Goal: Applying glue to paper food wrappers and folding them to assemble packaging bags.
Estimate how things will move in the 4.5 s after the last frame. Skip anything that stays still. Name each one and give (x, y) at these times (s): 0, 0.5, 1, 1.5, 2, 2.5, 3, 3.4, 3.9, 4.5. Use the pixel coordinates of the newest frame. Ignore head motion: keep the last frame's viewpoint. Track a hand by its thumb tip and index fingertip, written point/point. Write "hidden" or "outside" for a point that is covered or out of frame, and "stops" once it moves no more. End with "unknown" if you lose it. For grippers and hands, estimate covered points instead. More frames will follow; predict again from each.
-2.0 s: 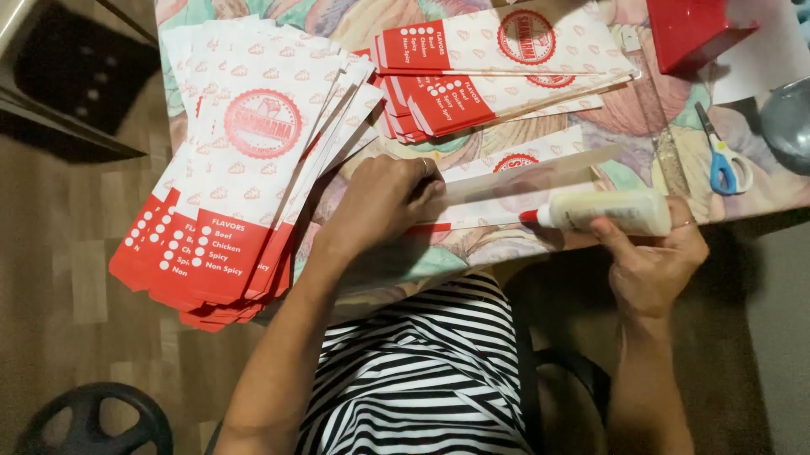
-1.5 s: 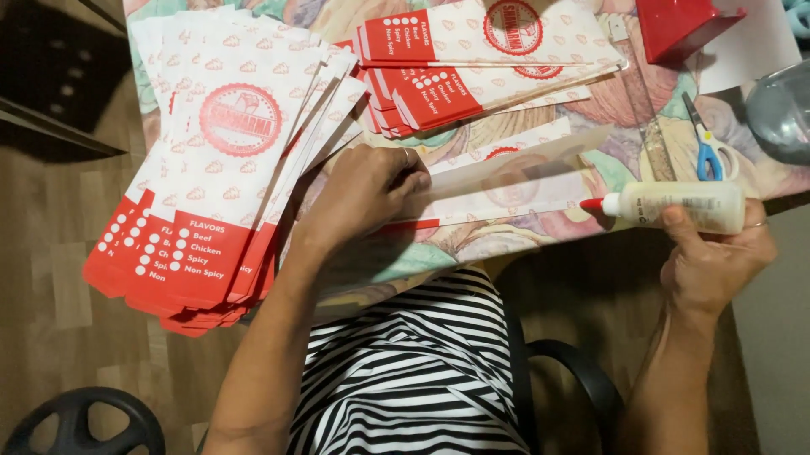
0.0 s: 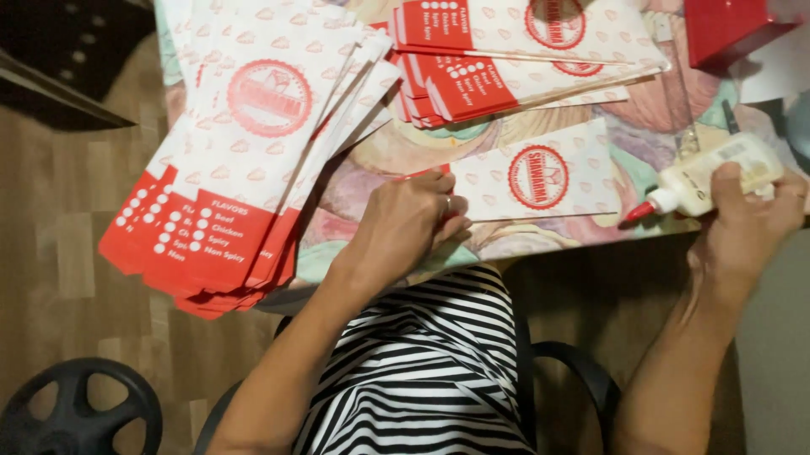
white glue bottle with red tip: (711, 177) (694, 175) (694, 175) (694, 175) (694, 175) (694, 175) (694, 175) (694, 175) (686, 177) (615, 200)
red and white shawarma wrapper: (510, 181) (509, 182) (504, 180) (499, 181) (505, 183) (502, 184) (351, 133) (269, 137) (263, 139) (263, 139)
red and white shawarma wrapper: (521, 23) (521, 23) (521, 23) (521, 23) (521, 23) (521, 23) (518, 31) (505, 168) (507, 171) (518, 170)
left hand: (467, 220)/(442, 229) (468, 208)/(463, 203) (461, 212)/(462, 198) (496, 247)/(480, 196) (454, 211)/(446, 171) (501, 254)/(492, 185) (281, 174)/(244, 116) (277, 162)/(269, 135) (450, 201)/(446, 217) (449, 163)/(433, 175)
right hand: (726, 164)/(761, 164) (590, 195)/(596, 176) (563, 260)/(611, 203) (514, 232)/(535, 164) (537, 177)/(586, 115) (579, 133)/(620, 73) (560, 83)/(548, 47) (550, 199)/(541, 194) (676, 177)/(698, 164) (599, 200)/(642, 194)

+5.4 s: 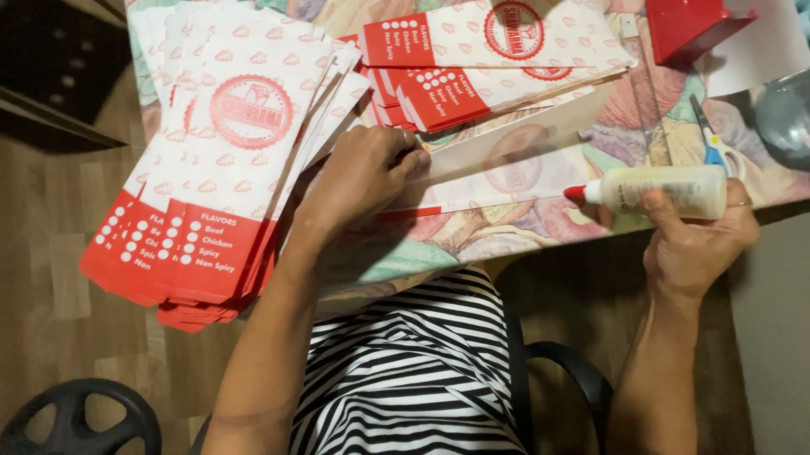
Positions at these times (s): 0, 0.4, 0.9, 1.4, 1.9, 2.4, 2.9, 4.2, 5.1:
white glue bottle with red tip: (658, 193) (522, 197) (532, 178) (662, 163) stops
red and white shawarma wrapper: (478, 167) (477, 162) (474, 157) (477, 169) (480, 166) (482, 164) (477, 189) (474, 207) (227, 162)
red and white shawarma wrapper: (481, 35) (481, 35) (481, 35) (481, 35) (481, 35) (481, 35) (481, 35) (481, 35) (484, 120)
left hand: (423, 156)/(402, 176) (422, 152)/(412, 168) (433, 159)/(425, 173) (448, 196)/(440, 180) (460, 200)/(454, 168) (462, 200)/(450, 162) (454, 217)/(447, 180) (479, 280)/(389, 180) (209, 183)/(158, 147)
right hand: (649, 184)/(692, 183) (514, 199)/(550, 190) (539, 186)/(554, 170) (671, 150)/(715, 129) (476, 247)/(482, 187) (468, 274)/(493, 181) (535, 228)/(563, 159) (524, 210)/(564, 136) (545, 152)/(524, 133)

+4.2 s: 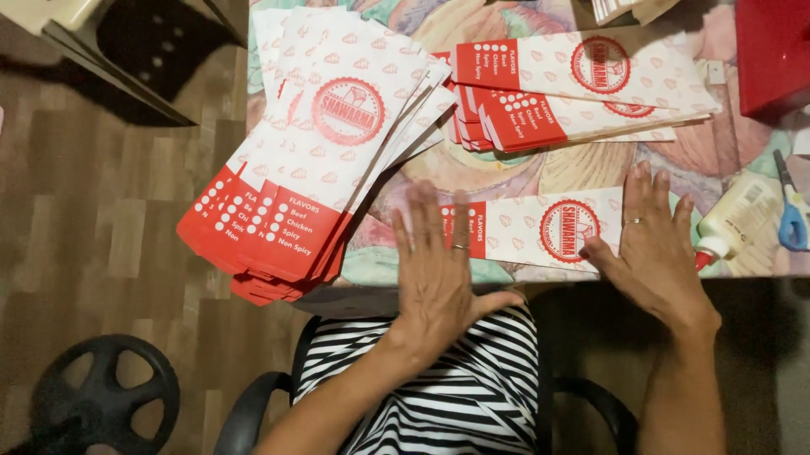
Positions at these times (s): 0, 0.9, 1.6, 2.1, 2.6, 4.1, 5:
white glue bottle with red tip: (738, 217) (738, 217) (760, 219) (657, 252) (745, 268) (740, 218) (749, 210)
red and white shawarma wrapper: (534, 230) (316, 156) stops
red and white shawarma wrapper: (567, 64) (559, 147) (550, 204) (556, 203) (556, 200) (547, 205) (542, 199)
left hand: (529, 302)/(460, 192) (297, 172)/(265, 134) (498, 232)/(498, 228) (495, 188)/(489, 195) (495, 186)/(484, 195) (518, 230)/(505, 210) (522, 226)/(516, 184)
right hand: (583, 240)/(634, 173) (616, 186)/(598, 166) (732, 238)/(765, 224) (641, 251)/(677, 248) (734, 259)/(779, 261) (750, 206)/(772, 192) (543, 232)/(541, 189)

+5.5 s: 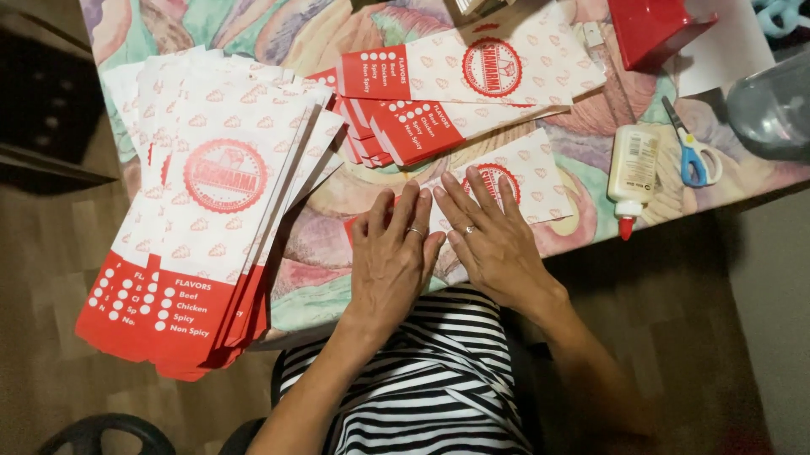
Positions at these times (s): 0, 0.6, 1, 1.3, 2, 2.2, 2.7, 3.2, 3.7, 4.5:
white glue bottle with red tip: (633, 171) (633, 171) (633, 171) (633, 171) (633, 171) (633, 171) (633, 171) (633, 171) (633, 171) (711, 180)
red and white shawarma wrapper: (458, 200) (462, 202) (465, 198) (460, 200) (459, 201) (465, 244) (211, 192) (221, 204) stops
red and white shawarma wrapper: (458, 70) (458, 70) (458, 70) (458, 70) (458, 70) (457, 63) (466, 144) (470, 76) (449, 202) (453, 211)
left hand: (444, 231)/(429, 192) (406, 248)/(374, 217) (448, 220)/(430, 176) (397, 242)/(363, 196) (464, 257)/(447, 202) (445, 275)/(464, 239) (168, 219)/(85, 188) (369, 209)/(358, 186) (406, 232)/(403, 213) (439, 235)/(434, 234)
right hand: (447, 232)/(429, 192) (491, 211)/(499, 147) (488, 212)/(496, 145) (488, 203)/(534, 132) (521, 146)/(554, 97) (516, 112)/(508, 70) (516, 161)/(514, 152) (514, 100)/(515, 96) (498, 221)/(494, 209) (675, 187)/(705, 161)

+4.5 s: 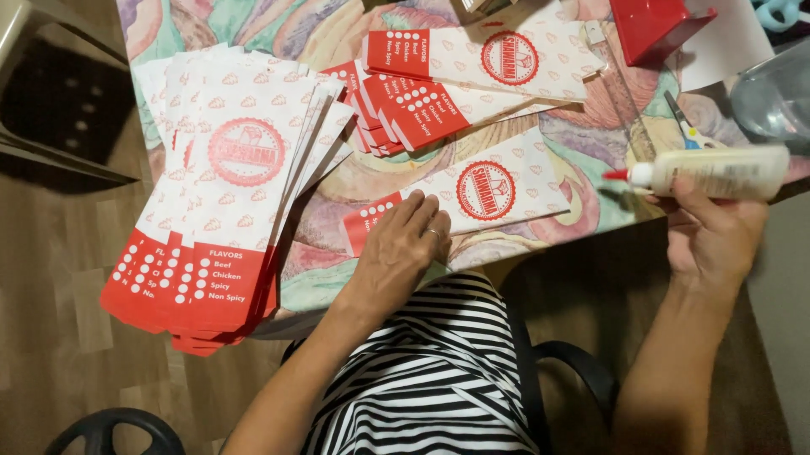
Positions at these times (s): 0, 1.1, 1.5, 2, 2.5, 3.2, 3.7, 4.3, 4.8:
white glue bottle with red tip: (711, 172) (645, 210) (562, 219) (433, 233) (645, 163) (626, 166) stops
red and white shawarma wrapper: (456, 200) (462, 194) (464, 193) (466, 187) (457, 198) stops
left hand: (442, 223)/(438, 222) (427, 178)/(412, 188) (428, 175)/(411, 187) (429, 171)/(422, 185) (448, 204)/(426, 205) (461, 223)/(452, 181) (462, 221)/(449, 179) (460, 225)/(451, 180) (459, 227)/(450, 182)
right hand: (676, 179)/(706, 154) (635, 208)/(677, 197) (555, 223)/(588, 207) (423, 247)/(449, 227) (650, 154)/(674, 142) (501, 217)/(498, 192) (504, 211)/(499, 186) stops

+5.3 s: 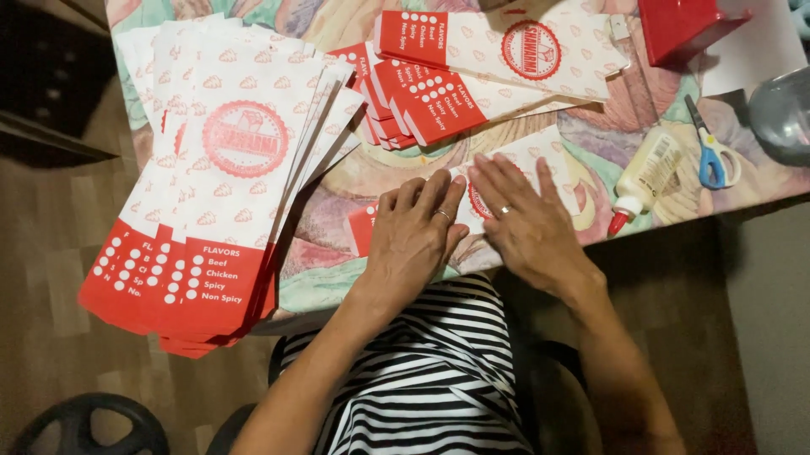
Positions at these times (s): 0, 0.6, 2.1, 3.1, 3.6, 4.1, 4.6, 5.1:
white glue bottle with red tip: (648, 172) (648, 172) (648, 172) (648, 172) (673, 172) (618, 222) (677, 226) (548, 225)
red and white shawarma wrapper: (466, 200) (471, 196) (461, 238) (207, 166) stops
red and white shawarma wrapper: (497, 45) (497, 45) (494, 44) (460, 201) (473, 194) (478, 195) (479, 194) (479, 187)
left hand: (468, 228)/(461, 181) (516, 218)/(503, 168) (452, 273)/(456, 238) (250, 162)/(237, 139) (430, 227)/(427, 223) (427, 184)/(409, 197) (421, 182)/(412, 189) (422, 171)/(418, 181)
right hand: (480, 225)/(467, 171) (527, 181)/(551, 129) (561, 116)/(530, 56) (653, 175)/(663, 163) (667, 188)/(685, 177) (607, 222)/(649, 214) (663, 223)/(708, 231) (547, 224)/(589, 220)

